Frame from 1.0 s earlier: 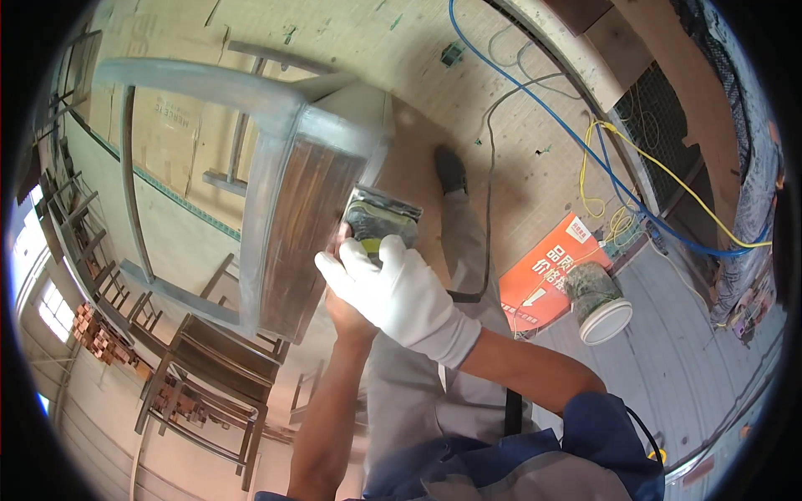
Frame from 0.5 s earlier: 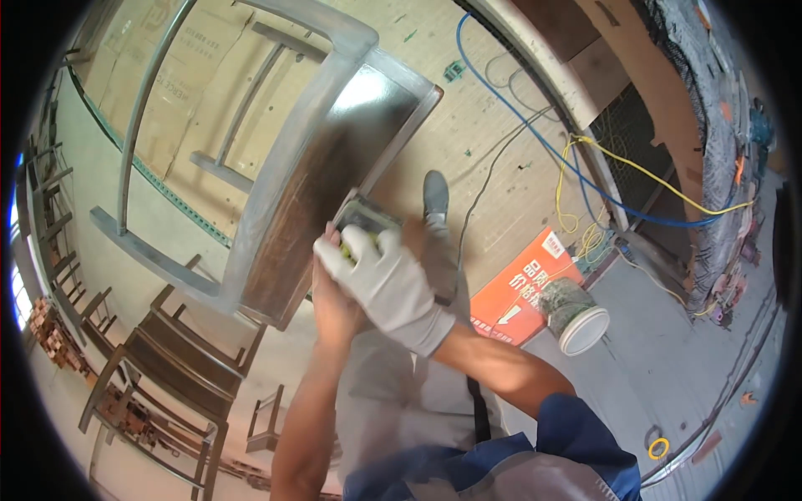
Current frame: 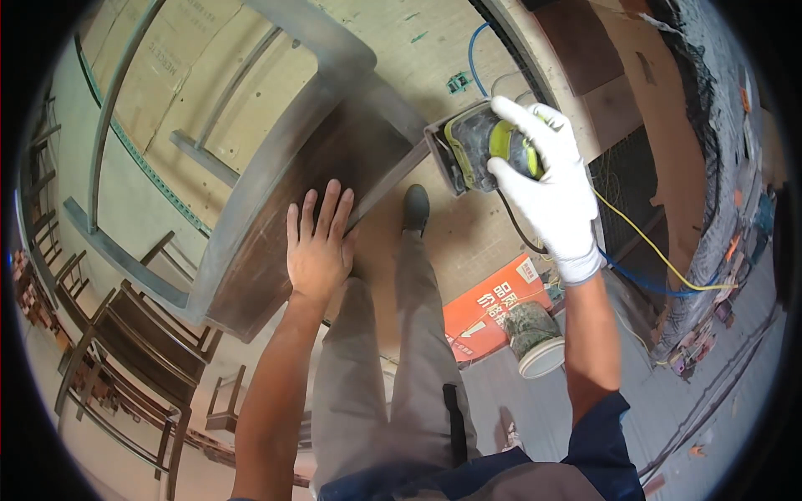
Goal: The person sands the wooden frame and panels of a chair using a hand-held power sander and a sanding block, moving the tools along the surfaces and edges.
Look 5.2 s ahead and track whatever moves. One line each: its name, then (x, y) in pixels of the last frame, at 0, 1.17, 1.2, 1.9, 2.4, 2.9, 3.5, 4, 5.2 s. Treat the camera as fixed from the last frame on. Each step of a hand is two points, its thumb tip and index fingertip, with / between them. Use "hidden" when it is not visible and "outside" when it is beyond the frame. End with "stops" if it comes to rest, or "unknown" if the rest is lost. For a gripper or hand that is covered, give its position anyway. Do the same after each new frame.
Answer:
black and lime-green power sander: (482, 150) (495, 119) (504, 116) (326, 296) (364, 250) (425, 198) (314, 299) (283, 332) (264, 359)
left hand: (345, 235)/(345, 192) (338, 238)/(330, 205) (338, 237)/(332, 203) (278, 302)/(260, 272) (282, 302)/(262, 276) (277, 305)/(261, 276) (277, 302)/(261, 274) (254, 297)/(240, 277) (235, 307)/(190, 289)
right hand: (498, 166)/(498, 107) (507, 126)/(496, 75) (509, 122)/(499, 72) (336, 320)/(299, 297) (384, 259)/(363, 223) (442, 206)/(440, 157) (328, 319)/(293, 299) (298, 345)/(264, 326) (276, 361)/(247, 352)

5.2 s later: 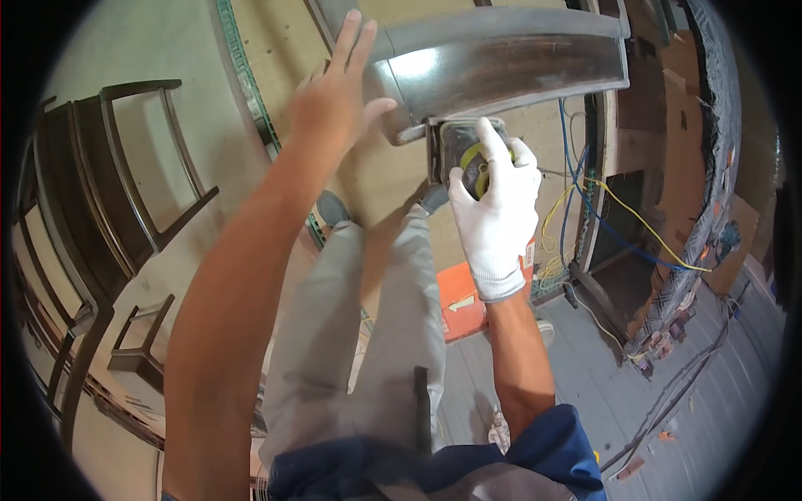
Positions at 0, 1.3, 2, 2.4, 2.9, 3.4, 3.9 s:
black and lime-green power sander: (469, 155) (509, 131) (594, 111) (594, 113) (613, 107) (517, 122) (645, 107)
left hand: (384, 102)/(372, 29) (404, 123)/(358, 29) (397, 130)/(349, 30) (404, 133)/(347, 32) (405, 132)/(348, 32) (395, 129)/(350, 31) (370, 138)/(331, 36)
right hand: (461, 175)/(478, 124) (497, 157)/(511, 109) (588, 126)/(605, 91) (590, 129)/(603, 88) (608, 117)/(626, 86) (511, 149)/(509, 105) (640, 112)/(657, 94)

